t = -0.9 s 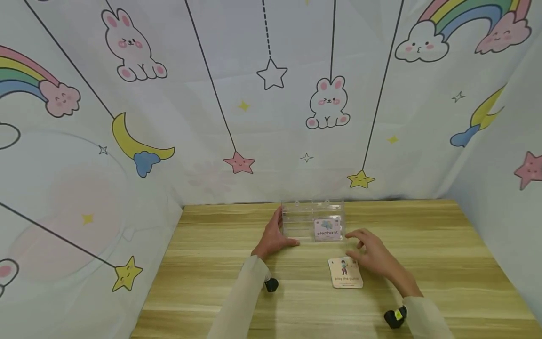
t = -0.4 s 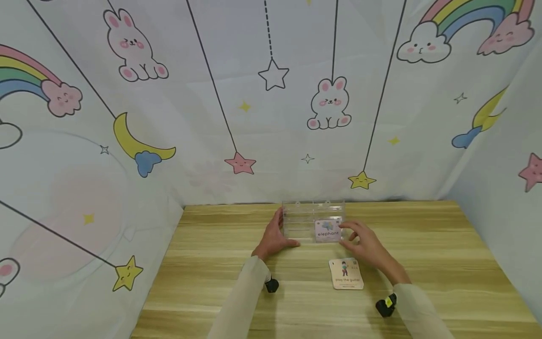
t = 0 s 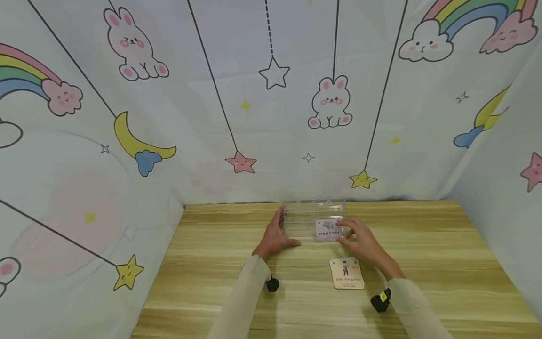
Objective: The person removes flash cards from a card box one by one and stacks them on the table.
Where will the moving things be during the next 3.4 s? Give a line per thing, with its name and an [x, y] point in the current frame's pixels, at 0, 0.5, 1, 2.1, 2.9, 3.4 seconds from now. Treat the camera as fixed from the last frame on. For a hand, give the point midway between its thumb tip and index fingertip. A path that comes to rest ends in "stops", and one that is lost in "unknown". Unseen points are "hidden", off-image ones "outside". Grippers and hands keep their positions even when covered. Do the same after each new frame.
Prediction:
pink elephant flash card: [329, 232] [328, 231] [330, 229] [342, 241] [346, 269] [347, 272]
right hand: [331, 231] [329, 230] [330, 226] [341, 234] [345, 259] [346, 263]

